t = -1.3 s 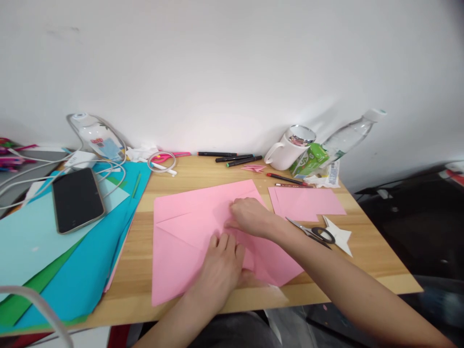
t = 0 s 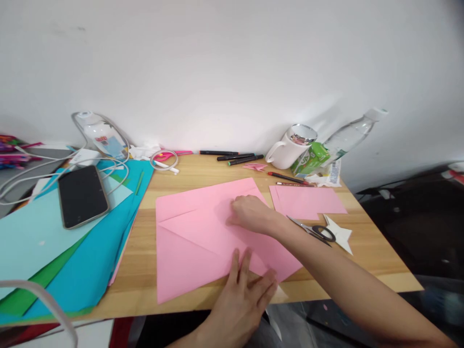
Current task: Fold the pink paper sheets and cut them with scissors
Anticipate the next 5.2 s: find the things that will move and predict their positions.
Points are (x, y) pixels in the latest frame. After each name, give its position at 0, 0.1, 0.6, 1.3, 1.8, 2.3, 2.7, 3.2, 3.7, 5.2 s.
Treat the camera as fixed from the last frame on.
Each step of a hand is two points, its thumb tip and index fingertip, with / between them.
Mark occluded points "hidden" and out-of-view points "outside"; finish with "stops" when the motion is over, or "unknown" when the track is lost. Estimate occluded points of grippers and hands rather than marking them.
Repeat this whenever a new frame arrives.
pink paper sheet: (252, 245) (252, 245) (249, 244) (244, 245) (244, 244) (243, 245) (242, 243) (248, 232) (248, 235) (329, 214)
pink paper sheet: (185, 266) (185, 266) (185, 266) (185, 266) (185, 266) (185, 266) (185, 266) (185, 266) (185, 266) (220, 231)
left hand: (269, 311)/(278, 286) (272, 312)/(282, 290) (220, 259)/(222, 233) (169, 238)/(153, 221) (158, 225)/(154, 214) (155, 221)/(155, 220) (190, 240)/(196, 220) (210, 244)/(210, 227) (217, 253)/(211, 226) (203, 286)/(210, 253)
right hand: (229, 220)/(236, 215) (229, 220)/(237, 215) (226, 222)/(236, 215) (221, 223)/(235, 215) (226, 223)/(232, 213) (227, 223)/(233, 214) (229, 224)/(230, 206) (228, 255)/(223, 232) (262, 284)/(241, 264) (331, 251)/(319, 236)

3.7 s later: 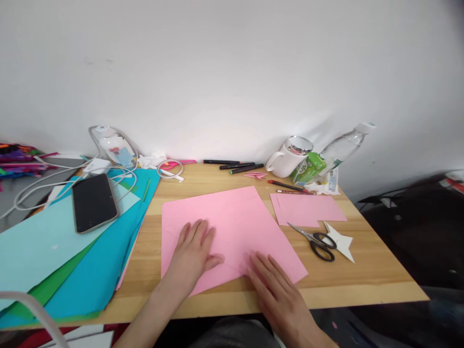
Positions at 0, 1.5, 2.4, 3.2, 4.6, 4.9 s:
pink paper sheet: (250, 242) (330, 221) (334, 227) stops
pink paper sheet: (210, 203) (223, 238) (225, 249) (209, 281) (225, 249) (225, 246)
left hand: (221, 259)/(214, 232) (207, 292)/(215, 258) (200, 292)/(209, 276) (193, 301)/(198, 246) (174, 271)/(182, 246) (174, 266)/(183, 244)
right hand: (265, 290)/(244, 270) (333, 258)/(320, 243) (208, 284)/(213, 290) (211, 274)/(212, 264) (224, 217)/(225, 214) (227, 215)/(225, 211)

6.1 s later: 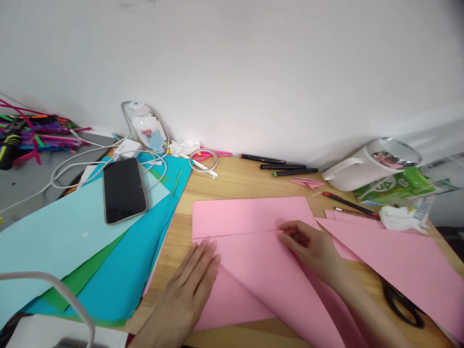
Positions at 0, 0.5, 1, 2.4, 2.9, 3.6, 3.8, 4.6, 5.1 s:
right hand: (280, 234)/(279, 233) (280, 233)/(280, 236) (286, 236)/(287, 238) (287, 235)/(290, 237) (287, 232)/(289, 232) (285, 233)/(298, 240) (284, 232)/(300, 243) stops

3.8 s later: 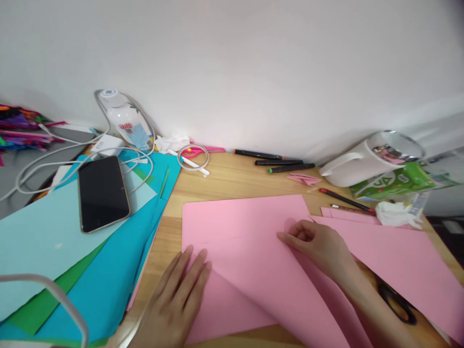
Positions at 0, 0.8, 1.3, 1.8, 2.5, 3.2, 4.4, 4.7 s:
left hand: (186, 294)/(213, 268) (186, 294)/(214, 267) (186, 293)/(213, 268) (188, 294)/(214, 267) (183, 294)/(212, 268) (184, 295)/(212, 270) (195, 296)/(211, 266) (191, 295)/(211, 267)

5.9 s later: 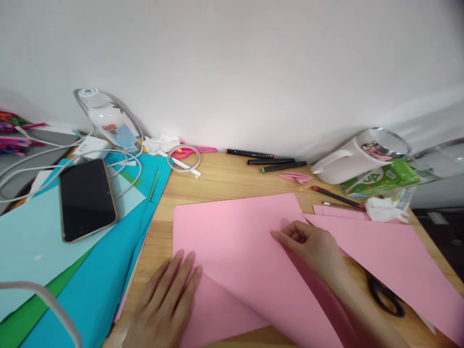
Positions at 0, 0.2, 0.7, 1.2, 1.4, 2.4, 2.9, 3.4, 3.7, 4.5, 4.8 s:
pink paper sheet: (267, 277) (267, 277) (270, 279) (280, 285) (281, 287) (284, 284) (284, 288) (290, 294) (286, 288) stops
pink paper sheet: (228, 220) (228, 220) (228, 220) (228, 220) (228, 220) (228, 220) (228, 220) (228, 220) (228, 220) (233, 207) (232, 204)
left hand: (182, 302)/(201, 273) (185, 302)/(202, 273) (186, 295)/(196, 267) (205, 291)/(196, 267) (212, 304)/(201, 265) (249, 256)/(253, 247) (263, 293)/(266, 271) (268, 322)/(280, 288) (263, 344)/(264, 291) outside/(266, 307) outside/(271, 302)

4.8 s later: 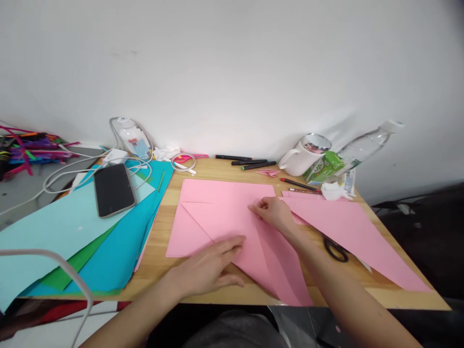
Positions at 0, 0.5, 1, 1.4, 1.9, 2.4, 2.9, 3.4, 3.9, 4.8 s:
left hand: (245, 289)/(247, 251) (247, 333)/(263, 278) (248, 319)/(277, 311) (231, 255)/(229, 225) (204, 233)/(190, 209) (198, 254)/(209, 231) (226, 320)/(243, 266) outside/(284, 308) (236, 273)/(246, 247) (199, 253)/(189, 256)
right hand: (251, 206)/(259, 214) (251, 206)/(259, 214) (251, 206)/(259, 215) (252, 206)/(259, 215) (251, 205)/(260, 215) (251, 206)/(259, 216) (251, 207)/(260, 216) (251, 207)/(259, 215) (254, 207)/(260, 217) (279, 294)/(247, 273)

